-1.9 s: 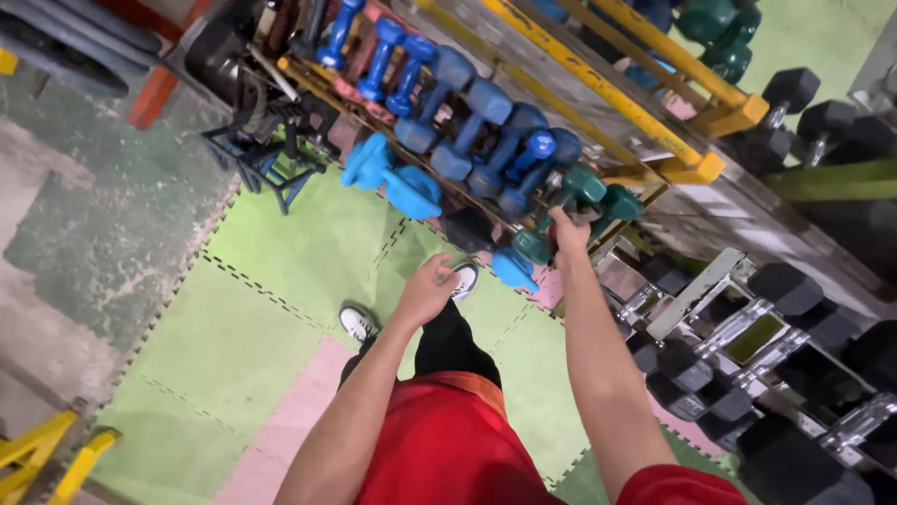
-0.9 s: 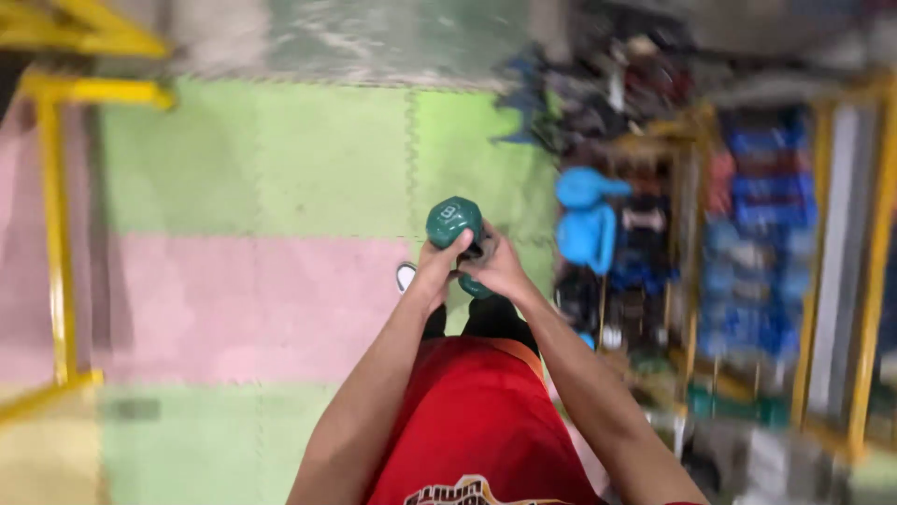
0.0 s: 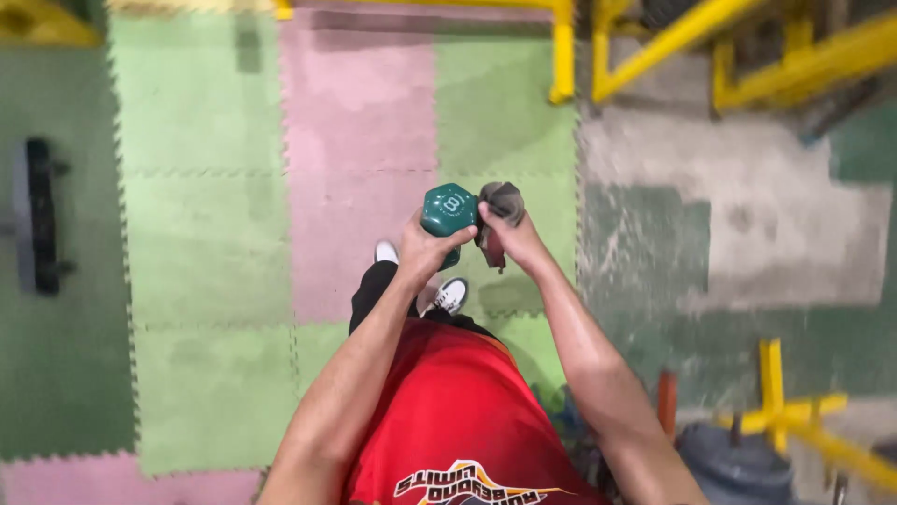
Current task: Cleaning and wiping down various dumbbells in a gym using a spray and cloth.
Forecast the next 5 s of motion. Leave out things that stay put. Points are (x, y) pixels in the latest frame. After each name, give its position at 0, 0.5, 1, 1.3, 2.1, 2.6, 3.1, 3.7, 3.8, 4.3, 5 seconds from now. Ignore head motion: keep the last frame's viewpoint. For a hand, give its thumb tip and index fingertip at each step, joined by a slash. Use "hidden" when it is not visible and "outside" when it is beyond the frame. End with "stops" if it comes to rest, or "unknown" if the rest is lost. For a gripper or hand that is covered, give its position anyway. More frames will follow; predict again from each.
green dumbbell: (448, 219) (321, 58) outside outside outside outside outside outside outside outside outside
grey and red cloth: (498, 215) (352, 31) outside outside outside outside outside outside outside outside hidden
left hand: (471, 229)/(451, 210) (346, 77)/(319, 50) outside outside outside outside outside outside outside outside outside
right hand: (484, 206)/(483, 206) (323, 32)/(334, 36) outside outside outside outside outside outside outside outside outside

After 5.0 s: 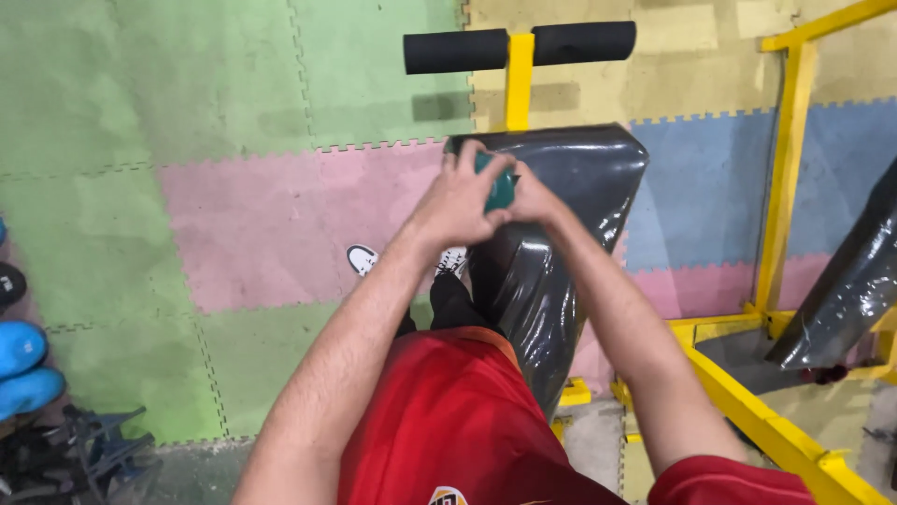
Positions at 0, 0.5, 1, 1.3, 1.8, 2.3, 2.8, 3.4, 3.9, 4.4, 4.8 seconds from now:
green dumbbell: (496, 182) (510, 184) (519, 177) (506, 186) (509, 186) (515, 194) (527, 176) (510, 170) (512, 181) (515, 194) (519, 200)
grey and red cloth: hidden hidden hidden hidden (533, 206) (563, 215) (592, 162) (526, 176) (511, 181) (525, 140) (517, 204)
left hand: (498, 218)/(509, 158) (524, 215)/(518, 152) (534, 203)/(507, 140) (496, 213)/(518, 152) (515, 214)/(510, 153) (506, 214)/(483, 158) (503, 208)/(493, 151) (501, 183)/(511, 154) (468, 149)/(514, 149) (465, 148)/(512, 140) (475, 152)/(515, 155)
right hand: (490, 216)/(492, 163) (484, 199)/(494, 174) (484, 195)/(507, 167) (488, 200)/(484, 176) (515, 202)/(517, 191) (587, 192)/(552, 168) (549, 192)/(577, 138) (513, 211)/(522, 152) (496, 202)/(503, 166) (521, 130)/(511, 130) (508, 223)/(508, 187)

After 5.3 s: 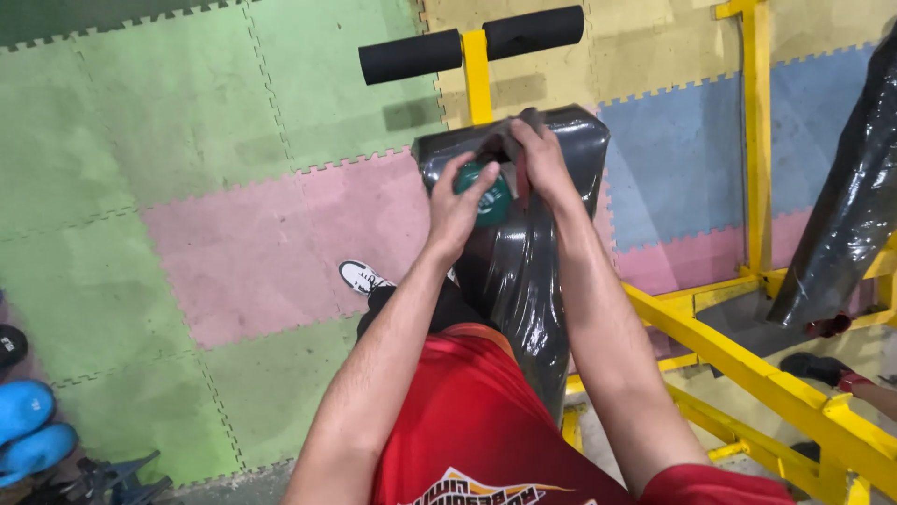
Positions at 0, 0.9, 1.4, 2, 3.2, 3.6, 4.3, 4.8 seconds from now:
green dumbbell: (485, 194) (460, 153) (455, 146) (429, 163) (204, 220) outside outside outside
grey and red cloth: (514, 154) (465, 127) (482, 156) (466, 149) (286, 269) (81, 366) outside outside
left hand: (490, 164)/(478, 150) (454, 124)/(443, 130) (446, 114)/(439, 124) (459, 141)/(415, 133) (249, 294)/(181, 246) (57, 403)/(36, 375) outside outside
right hand: (519, 121)/(506, 130) (457, 122)/(452, 137) (482, 158)/(458, 147) (456, 150)/(466, 136) (223, 245)/(240, 234) (18, 377)/(38, 354) outside outside

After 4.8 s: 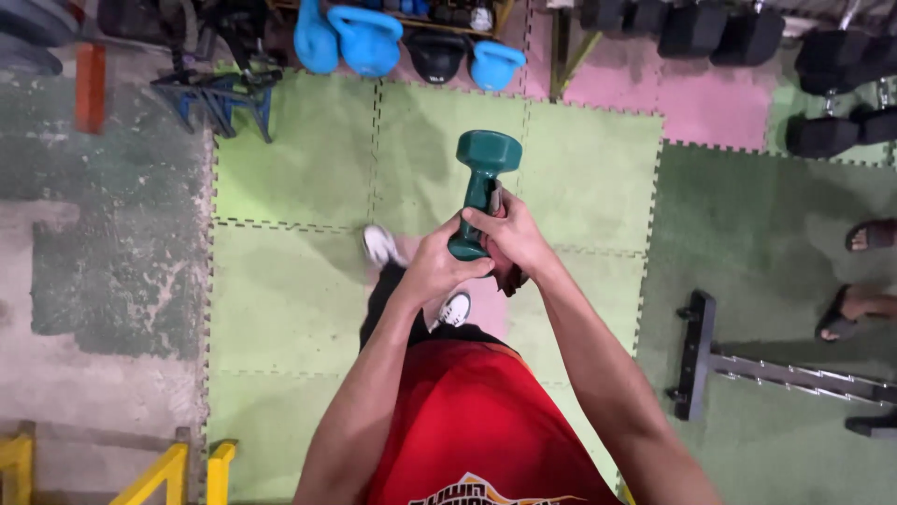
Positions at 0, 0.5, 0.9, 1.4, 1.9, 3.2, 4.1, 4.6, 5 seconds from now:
green dumbbell: (479, 192) (433, 17) outside outside outside outside outside stops
grey and red cloth: (503, 252) (445, 67) outside outside outside outside outside outside outside
left hand: (489, 264)/(482, 227) (430, 72)/(431, 38) outside outside outside outside outside outside outside
right hand: (467, 212)/(475, 208) (413, 23)/(428, 16) outside outside outside outside outside outside outside

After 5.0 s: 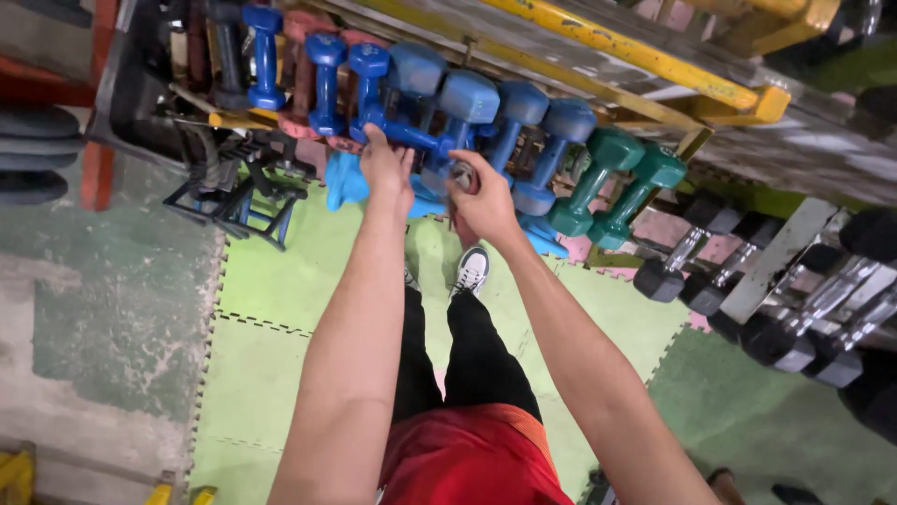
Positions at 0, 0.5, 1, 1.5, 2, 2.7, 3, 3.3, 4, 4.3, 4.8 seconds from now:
grey and red cloth: (462, 194) (482, 206) (542, 193) (542, 181) (552, 211) (508, 409) outside outside outside outside outside
large faded blue dumbbell: (551, 157) (551, 157) (557, 146) (559, 147) (557, 167) (516, 356) (522, 455) outside outside outside outside
left hand: (370, 125)/(387, 134) (417, 149)/(403, 150) (523, 180)/(513, 170) (519, 201)/(510, 193) (511, 214)/(503, 206) (518, 370)/(523, 347) (522, 460)/(532, 453) outside outside outside outside
right hand: (449, 184)/(454, 154) (476, 181)/(485, 160) (544, 161)/(560, 163) (546, 151)/(561, 157) (544, 184)/(564, 178) (513, 384)/(525, 368) (515, 488)/(537, 466) outside outside outside outside

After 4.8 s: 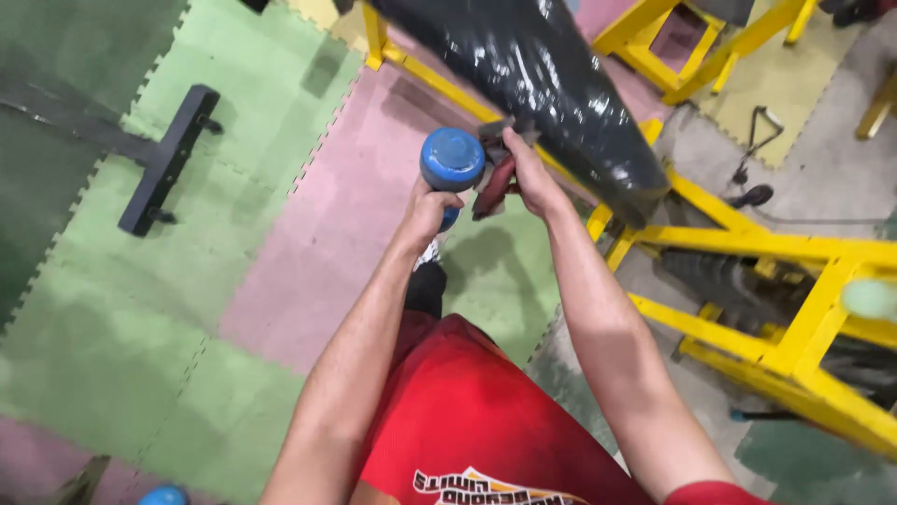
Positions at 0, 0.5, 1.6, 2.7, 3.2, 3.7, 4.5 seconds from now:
grey and red cloth: (498, 168) (495, 18) outside outside outside outside outside
large faded blue dumbbell: (450, 174) (440, 79) hidden outside outside outside outside
left hand: (458, 199)/(460, 171) (458, 115)/(437, 60) outside outside outside outside outside
right hand: (512, 132)/(491, 143) outside outside outside outside outside outside

